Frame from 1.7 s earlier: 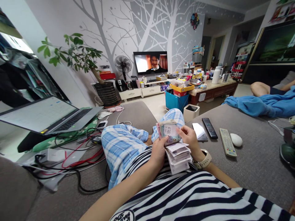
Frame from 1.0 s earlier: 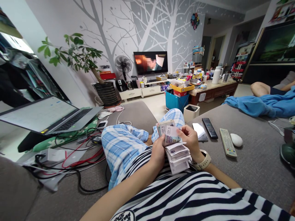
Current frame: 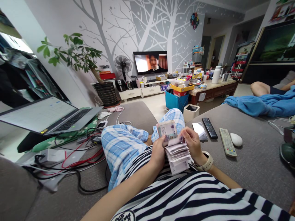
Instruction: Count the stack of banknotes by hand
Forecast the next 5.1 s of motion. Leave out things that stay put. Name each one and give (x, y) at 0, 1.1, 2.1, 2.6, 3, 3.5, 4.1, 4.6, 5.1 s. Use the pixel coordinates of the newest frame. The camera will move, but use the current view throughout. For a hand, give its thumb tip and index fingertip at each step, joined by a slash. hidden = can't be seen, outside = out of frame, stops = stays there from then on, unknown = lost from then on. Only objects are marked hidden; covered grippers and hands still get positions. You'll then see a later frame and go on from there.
right hand: (183, 130)/(181, 140) (179, 131)/(180, 137) (180, 131)/(182, 139) (176, 130)/(180, 137) (176, 129)/(181, 136) (179, 130)/(181, 137) (180, 130)/(181, 136) stops

